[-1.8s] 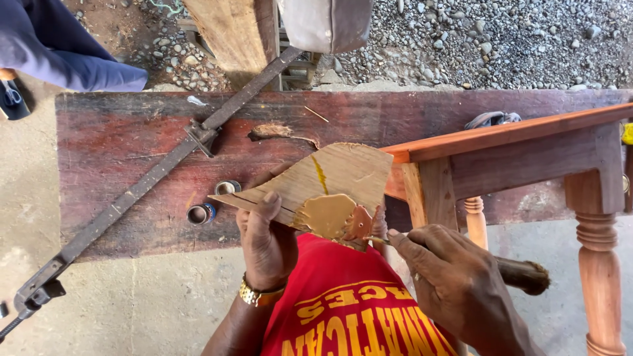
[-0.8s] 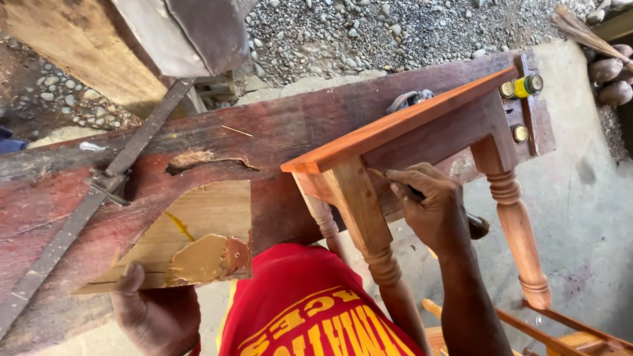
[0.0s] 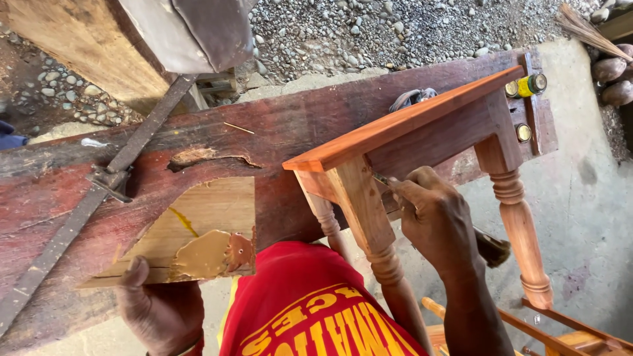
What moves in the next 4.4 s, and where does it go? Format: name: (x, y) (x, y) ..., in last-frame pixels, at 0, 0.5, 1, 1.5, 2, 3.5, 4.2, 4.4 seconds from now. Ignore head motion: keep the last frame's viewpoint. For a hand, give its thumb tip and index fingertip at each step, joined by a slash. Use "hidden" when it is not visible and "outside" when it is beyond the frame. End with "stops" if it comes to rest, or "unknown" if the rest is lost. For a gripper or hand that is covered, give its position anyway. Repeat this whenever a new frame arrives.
narrow chisel with dark wooden handle: (440, 215) (439, 216) (446, 219) (446, 221) (430, 212) (437, 217) (425, 207) (425, 208)
right hand: (401, 196)/(390, 181) (398, 192)/(386, 176) (404, 193)/(397, 187) (406, 198)/(398, 191) (397, 195)/(390, 184) (391, 192)/(393, 183) stops

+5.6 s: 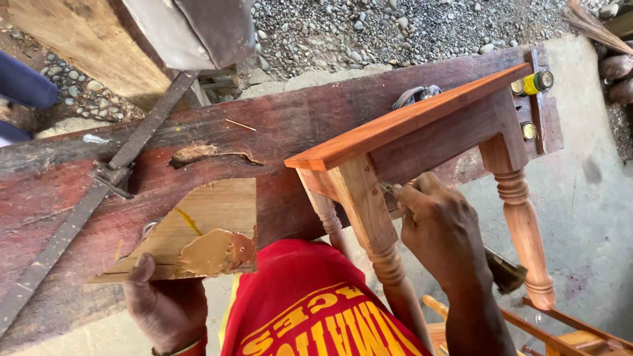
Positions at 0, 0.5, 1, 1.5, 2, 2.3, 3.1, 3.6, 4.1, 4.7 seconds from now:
narrow chisel with dark wooden handle: (450, 232) (441, 221) (446, 226) (443, 223) (441, 220) (445, 218) (439, 209) (441, 222) (435, 217) (435, 213)
right hand: (407, 203)/(398, 197) (404, 198)/(392, 188) (405, 199)/(399, 193) (403, 195)/(400, 190) (396, 188)/(394, 180) (400, 187)/(396, 181) (399, 182)/(391, 172) (401, 197)/(394, 185) (405, 198)/(398, 182) (404, 190)/(396, 176)

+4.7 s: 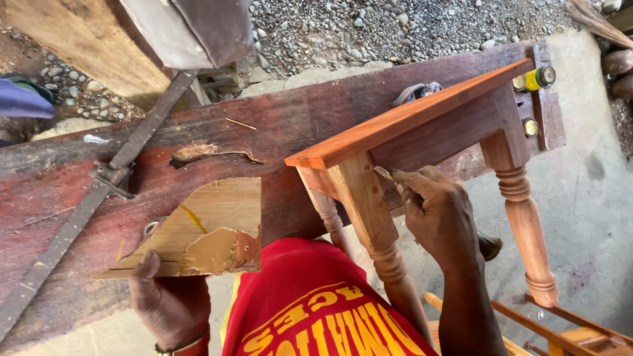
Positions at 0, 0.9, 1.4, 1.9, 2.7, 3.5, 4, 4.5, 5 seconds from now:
plywood scrap palette with wood filler: (207, 231) (254, 220) (250, 222) (252, 219) (208, 234) stops
narrow chisel with dark wooden handle: (435, 209) (386, 251) (391, 254) (396, 253) (436, 197) (440, 204) (450, 219) (461, 227) (465, 228)
left hand: (150, 256)/(150, 223) (186, 240)/(208, 207) (188, 242)/(203, 201) (192, 242)/(204, 202) (160, 255)/(145, 223) (161, 253)/(144, 223) (158, 255)/(145, 222) (156, 259)/(150, 225) (158, 254)/(147, 223)
right hand: (404, 186)/(396, 172) (352, 254)/(339, 237) (351, 258)/(333, 241) (362, 260)/(338, 242) (409, 184)/(404, 168) (407, 195)/(396, 174) (409, 196)/(396, 180) (417, 198)/(404, 187) (420, 198)/(408, 188)

